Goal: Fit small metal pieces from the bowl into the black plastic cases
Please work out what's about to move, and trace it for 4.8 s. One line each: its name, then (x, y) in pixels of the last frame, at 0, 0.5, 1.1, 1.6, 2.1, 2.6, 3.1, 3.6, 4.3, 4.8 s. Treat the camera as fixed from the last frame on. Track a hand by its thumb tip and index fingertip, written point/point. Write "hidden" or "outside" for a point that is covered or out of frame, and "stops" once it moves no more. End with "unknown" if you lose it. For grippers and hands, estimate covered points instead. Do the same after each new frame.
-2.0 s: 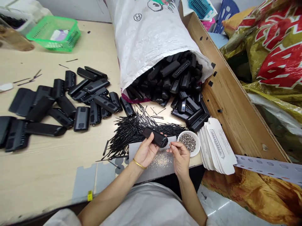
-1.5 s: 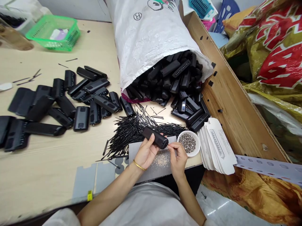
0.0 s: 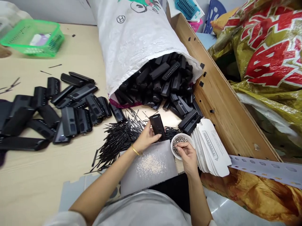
black plastic case: (157, 126) (150, 139) (163, 154) (89, 107) (89, 107) (89, 107) (89, 107) (89, 107) hidden hidden
black plastic case: hidden hidden hidden hidden (171, 129) (147, 143) (149, 146) (126, 122) (76, 108) (76, 108)
black plastic case: hidden hidden hidden hidden (134, 109) (134, 109) (134, 109) (134, 109) (129, 112) (155, 142)
left hand: (162, 134)/(160, 121) (151, 135)/(149, 134) (160, 155)/(155, 143) (162, 116)/(159, 110) (159, 131)/(168, 123) (146, 136)/(147, 133) (146, 138)/(147, 135) (135, 124)/(131, 119) (130, 117)/(127, 111) (149, 136)/(152, 134)
right hand: (178, 147)/(178, 146) (166, 150)/(163, 151) (181, 152)/(178, 151) (181, 144)/(179, 146) (180, 145)/(180, 145) (166, 150)/(165, 150) (166, 151)/(164, 152) (178, 145)/(178, 143) (178, 144)/(176, 145) (182, 146)/(180, 145)

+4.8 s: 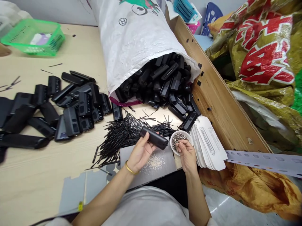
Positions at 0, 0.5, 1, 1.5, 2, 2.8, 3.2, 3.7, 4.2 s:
black plastic case: (154, 138) (155, 140) (154, 140) (146, 131) (88, 94) stops
black plastic case: hidden hidden hidden hidden (165, 85) (147, 137) (147, 139) (136, 125) (99, 102)
left hand: (149, 132)/(151, 131) (149, 135)/(154, 133) (150, 135)/(152, 133) (144, 134)/(141, 127) (168, 98)/(167, 87) (144, 132)/(148, 130) (146, 132)/(147, 131) (140, 126)/(139, 122) (150, 125)/(146, 122)
right hand: (180, 142)/(179, 141) (169, 144)/(168, 146) (169, 145)/(168, 147) (180, 142)/(180, 140) (181, 141)/(180, 141) (166, 146)/(165, 146) (164, 146)/(162, 148) (182, 144)/(181, 141) (179, 141)/(178, 143)

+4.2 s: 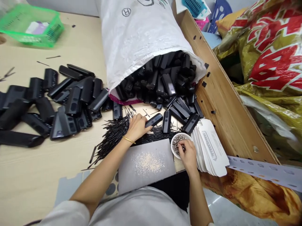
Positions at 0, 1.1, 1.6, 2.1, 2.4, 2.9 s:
black plastic case: (153, 121) (152, 142) (151, 150) (103, 128) stops
black plastic case: hidden hidden (142, 119) (143, 114) (147, 118) (150, 138)
left hand: (150, 126)/(147, 122) (147, 134)/(149, 133) (151, 146)/(149, 136) (148, 120)/(140, 113) (148, 124)/(150, 119) (155, 137)/(156, 134)
right hand: (181, 144)/(179, 146) (168, 150)/(167, 152) (180, 148)/(180, 146) (181, 145)/(180, 147) (169, 146)/(169, 146) (166, 148)/(165, 147)

